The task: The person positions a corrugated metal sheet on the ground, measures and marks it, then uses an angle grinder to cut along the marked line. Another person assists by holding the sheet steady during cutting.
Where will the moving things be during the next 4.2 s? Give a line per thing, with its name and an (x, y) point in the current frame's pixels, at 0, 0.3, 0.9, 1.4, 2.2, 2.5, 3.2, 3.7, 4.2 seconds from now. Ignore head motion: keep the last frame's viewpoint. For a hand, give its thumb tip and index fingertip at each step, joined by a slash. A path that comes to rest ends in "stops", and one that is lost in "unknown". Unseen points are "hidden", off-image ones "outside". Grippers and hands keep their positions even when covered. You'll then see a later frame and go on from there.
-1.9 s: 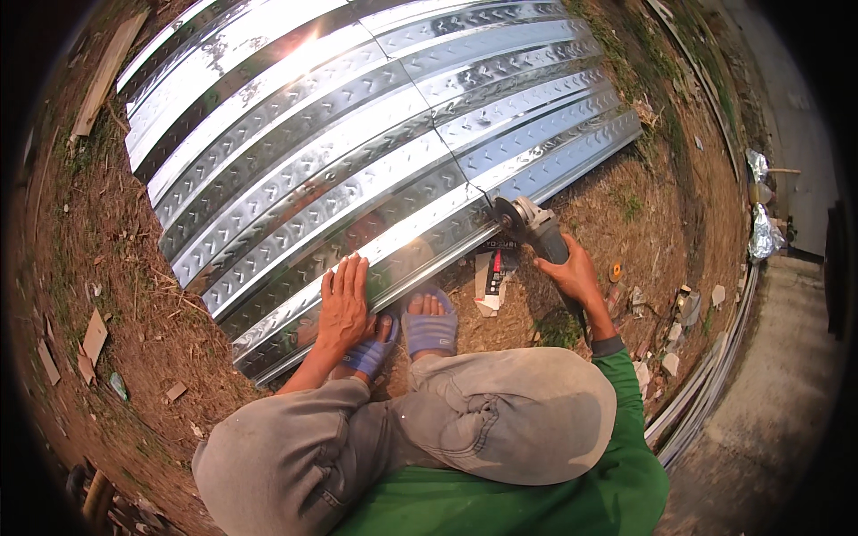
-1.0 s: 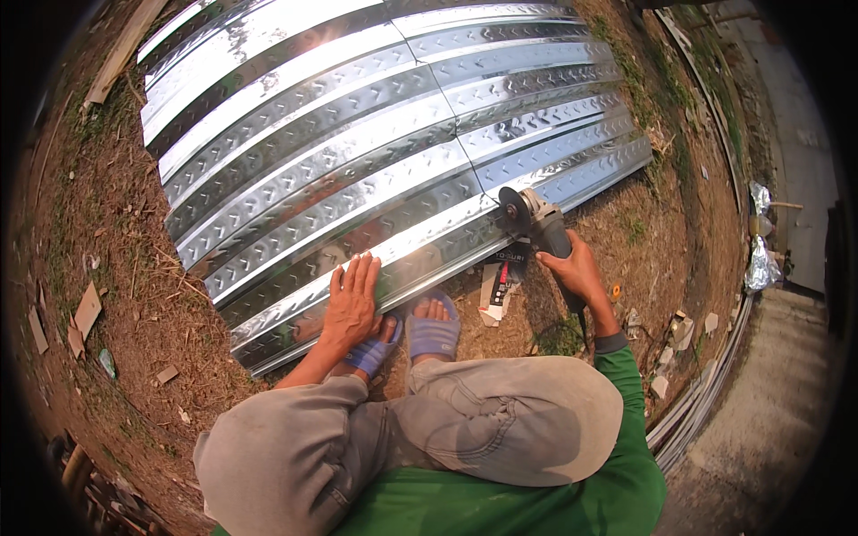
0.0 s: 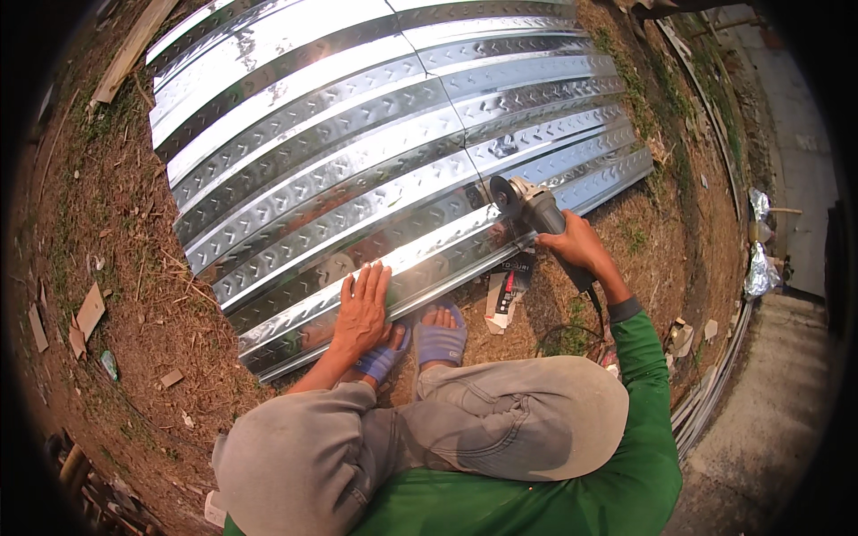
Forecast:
angle grinder: (539, 212) (537, 206) (534, 201) (532, 198) (531, 193) (529, 189) (523, 175) (519, 169) (520, 166)
right hand: (538, 240)/(558, 221) (537, 236)/(557, 216) (532, 229)/(552, 216) (531, 227)/(551, 218) (529, 221)/(549, 210) (528, 216)/(545, 207) (519, 201)/(540, 195) (516, 196)/(537, 188) (516, 195)/(534, 185)

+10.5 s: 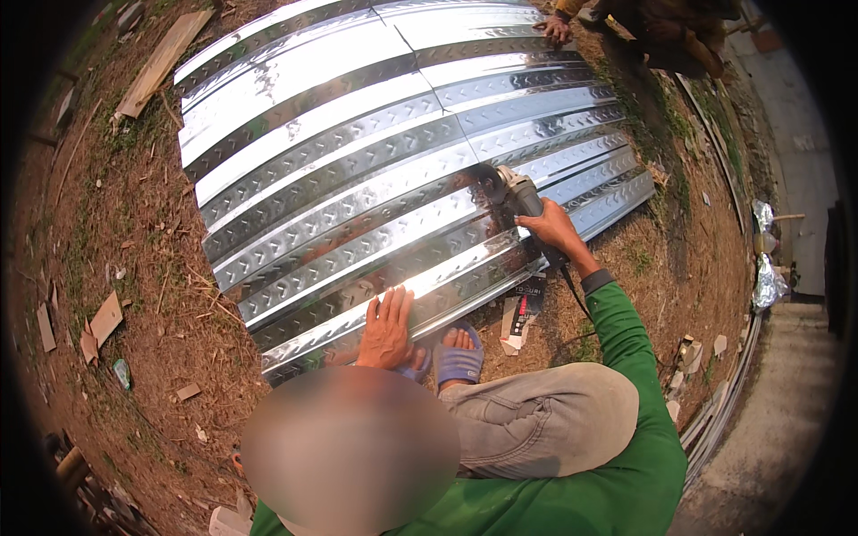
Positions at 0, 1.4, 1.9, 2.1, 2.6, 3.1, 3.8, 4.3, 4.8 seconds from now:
angle grinder: (524, 196) (523, 195) (522, 194) (522, 194) (522, 193) (527, 201) (537, 210) stops
right hand: (518, 222)/(536, 210) (519, 220)/(535, 211) (518, 220)/(535, 211) (518, 220)/(534, 211) (517, 219)/(533, 211) (523, 226)/(542, 217) (532, 235)/(548, 225) stops

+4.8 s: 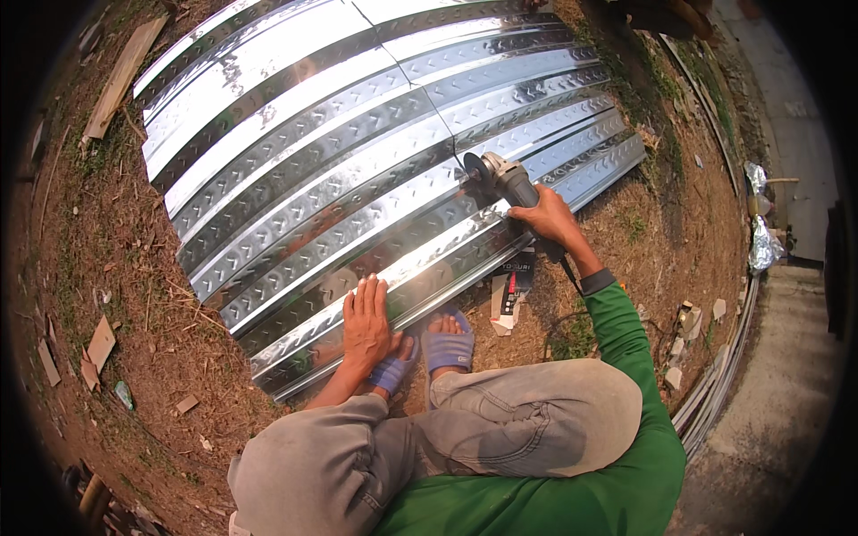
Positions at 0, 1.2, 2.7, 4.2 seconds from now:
angle grinder: (516, 186) (516, 184) (527, 191) (533, 234)
left hand: (397, 332)/(380, 282) (398, 331)/(382, 281) (407, 326)/(387, 280) (356, 355)/(330, 304)
right hand: (512, 213)/(532, 195) (514, 211)/(531, 195) (524, 218)/(530, 207) (532, 267)/(550, 242)

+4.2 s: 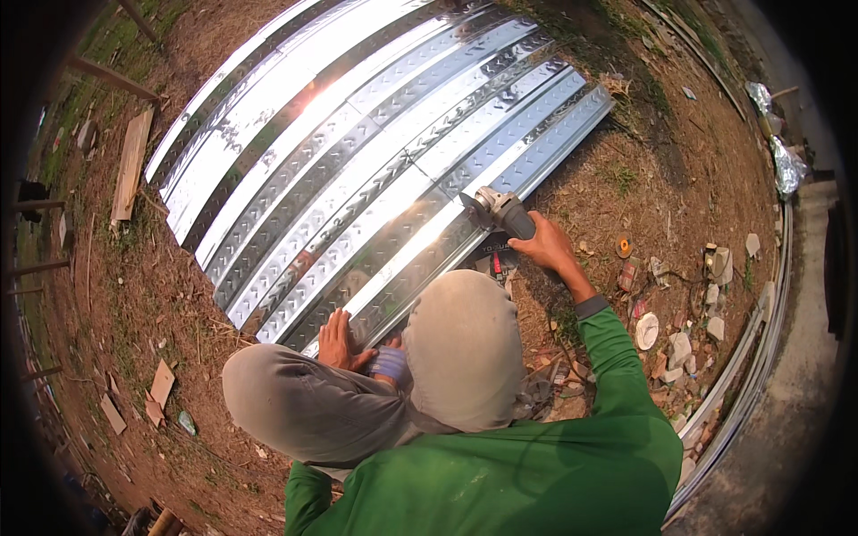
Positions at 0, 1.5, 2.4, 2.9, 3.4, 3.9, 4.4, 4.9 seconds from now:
angle grinder: (507, 213) (517, 226) (522, 226) (529, 228) (534, 226) (529, 217) (516, 201) (510, 197)
right hand: (511, 244)/(529, 216) (520, 255)/(536, 226) (526, 258)/(543, 225) (533, 256)/(545, 230) (539, 257)/(551, 232) (530, 248)/(540, 229) (520, 231)/(533, 207) (515, 227)/(528, 206)

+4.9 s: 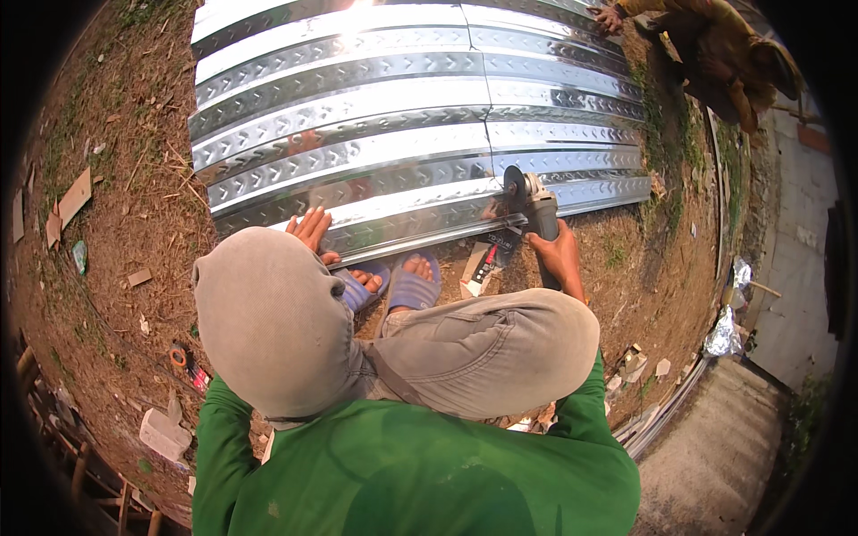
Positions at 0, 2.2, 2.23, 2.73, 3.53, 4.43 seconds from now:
angle grinder: (540, 209) (535, 247) (536, 247) (541, 243) (544, 195) (537, 185)
right hand: (530, 236)/(546, 225) (529, 276)/(547, 262) (529, 276)/(547, 263) (532, 270)/(546, 260) (538, 221)/(554, 211) (532, 212)/(549, 205)

